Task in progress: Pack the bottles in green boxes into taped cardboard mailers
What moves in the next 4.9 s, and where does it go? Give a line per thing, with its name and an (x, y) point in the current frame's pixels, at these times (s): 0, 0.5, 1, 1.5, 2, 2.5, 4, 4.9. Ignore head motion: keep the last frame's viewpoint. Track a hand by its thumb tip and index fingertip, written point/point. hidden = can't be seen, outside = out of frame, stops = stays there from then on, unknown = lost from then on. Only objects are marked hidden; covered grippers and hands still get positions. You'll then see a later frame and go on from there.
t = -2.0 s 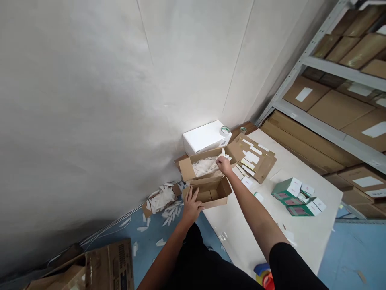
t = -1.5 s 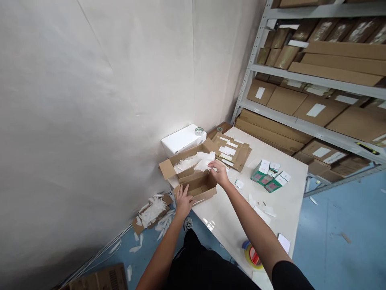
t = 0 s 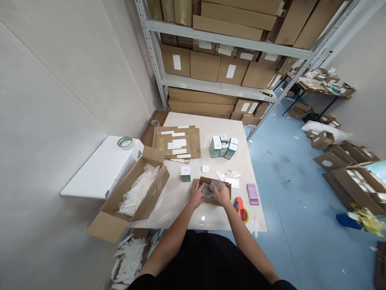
small cardboard mailer box: (211, 192) (210, 193) (210, 193) (210, 193) (210, 193) (212, 196) (175, 217) (160, 211)
green and white bottle box: (186, 173) (180, 171) (172, 175) (178, 172) (209, 190) (211, 195) (175, 229) (144, 222)
left hand: (204, 200)/(206, 199) (184, 180)/(187, 174) (179, 175)/(173, 169) (177, 171)/(173, 162) (199, 186)/(202, 184) (203, 197)/(204, 188) (175, 230)/(176, 233) (159, 228)/(162, 229)
right hand: (214, 186)/(215, 181) (194, 172)/(195, 170) (183, 171)/(179, 173) (196, 174)/(198, 171) (224, 191)/(227, 186) (224, 193)/(227, 185) (179, 194)/(173, 185) (148, 178)/(149, 180)

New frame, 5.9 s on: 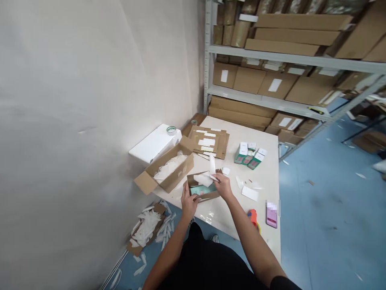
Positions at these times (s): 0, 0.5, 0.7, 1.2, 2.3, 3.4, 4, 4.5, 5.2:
small cardboard mailer box: (203, 187) (227, 185) (227, 183) (222, 189) stops
green and white bottle box: (201, 190) (208, 189) (211, 188) (216, 187) hidden hidden hidden hidden hidden
wad of white packing scraps: (206, 176) (223, 184) (224, 181) (223, 186) (223, 186) hidden hidden hidden hidden
orange and blue tape dispenser: (253, 219) (253, 219) (253, 219) (253, 219) (253, 219) (253, 219) (253, 219) (247, 207) (238, 188)
left hand: (199, 197)/(198, 198) (218, 194)/(217, 193) (217, 190)/(217, 189) (212, 190)/(213, 181) (207, 196)/(214, 184) (214, 192)/(218, 184) (223, 204)/(222, 189) (222, 204)/(223, 188) (214, 194)/(222, 189)
right hand: (215, 179)/(210, 177) (229, 187)/(228, 179) (230, 185)/(230, 179) (228, 192)/(229, 186) (224, 209)/(229, 193) (232, 195)/(238, 190) (250, 206)/(255, 202) unknown

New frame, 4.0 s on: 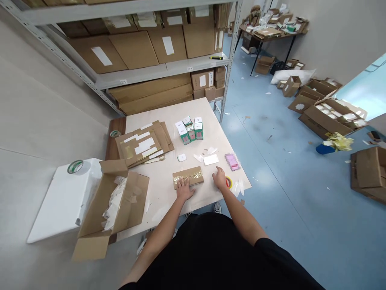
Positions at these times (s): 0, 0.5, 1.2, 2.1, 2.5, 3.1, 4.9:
orange and blue tape dispenser: (227, 182) (215, 177) (195, 169) (190, 177) stops
left hand: (195, 190)/(187, 178) (194, 190)/(188, 177) (182, 189)/(187, 179) (180, 169)/(183, 170) (187, 168)/(188, 169) (179, 168)/(182, 169) (175, 183)/(173, 182)

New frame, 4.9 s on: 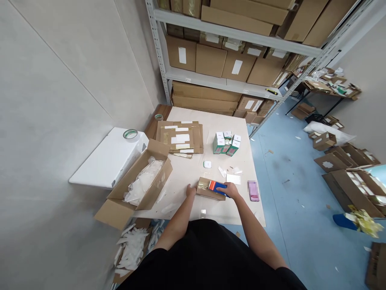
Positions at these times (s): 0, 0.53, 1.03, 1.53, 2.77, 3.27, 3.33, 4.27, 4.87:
small cardboard mailer box: (210, 189) (210, 190) (212, 189) (213, 189) (189, 186) (215, 189) (215, 188) (207, 185) (199, 184)
orange and blue tape dispenser: (218, 188) (216, 189) (228, 191) (240, 194) (191, 181) (220, 186) (227, 187) (226, 191) (200, 181)
left hand: (195, 185)/(192, 183) (198, 183)/(199, 183) (200, 183)/(202, 185) (201, 183)/(202, 185) (184, 174)/(186, 174) (209, 179)/(208, 177) unknown
right hand: (217, 189)/(223, 191) (215, 189)/(221, 191) (225, 191)/(231, 188) (238, 194)/(244, 194) (190, 181)/(196, 178) (222, 185)/(227, 185) (227, 187)/(232, 187) (226, 190)/(232, 195) (199, 182)/(205, 183)

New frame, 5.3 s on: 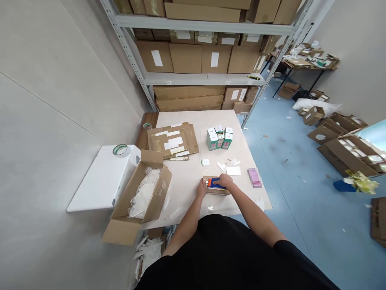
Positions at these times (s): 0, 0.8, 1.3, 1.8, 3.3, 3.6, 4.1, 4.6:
small cardboard mailer box: (215, 186) (217, 185) hidden hidden (209, 180) (207, 180) (207, 180) (210, 179)
orange and blue tape dispenser: (215, 184) (247, 187) (230, 184) (199, 180) (233, 180) (226, 183) (238, 188) (238, 188)
right hand: (213, 183)/(219, 180) (242, 186)/(249, 186) (229, 184)/(235, 185) (199, 179)/(206, 177) (232, 180)/(237, 178) (227, 181)/(230, 182) (228, 180)/(227, 179) unknown

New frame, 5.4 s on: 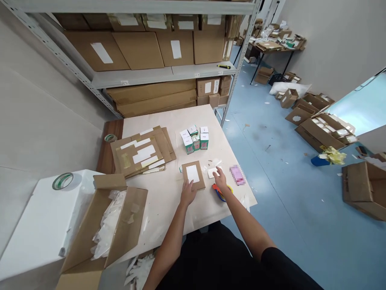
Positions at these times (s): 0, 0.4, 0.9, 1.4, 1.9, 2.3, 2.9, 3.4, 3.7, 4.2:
small cardboard mailer box: (193, 176) (188, 183) stops
white label sheet: (213, 172) (214, 172) (215, 169) (220, 166) (224, 164) (230, 164) (232, 162) (229, 156) (225, 162) (206, 155)
left hand: (196, 189)/(194, 181) (195, 201)/(195, 191) (192, 200)/(193, 189) (200, 199)/(200, 184) (219, 164)/(220, 159) (225, 164)/(224, 164) (225, 163)/(223, 165) (220, 162)/(218, 160) (219, 162)/(217, 163) (211, 162)/(208, 162)
right hand: (214, 172)/(216, 167) (217, 170)/(222, 169) (222, 168)/(222, 166) (223, 165)/(225, 166) (228, 163)/(227, 163) (234, 161)/(231, 163) (237, 158)/(235, 162) (236, 157)/(233, 155) (231, 163)/(227, 160) (222, 164)/(219, 165)

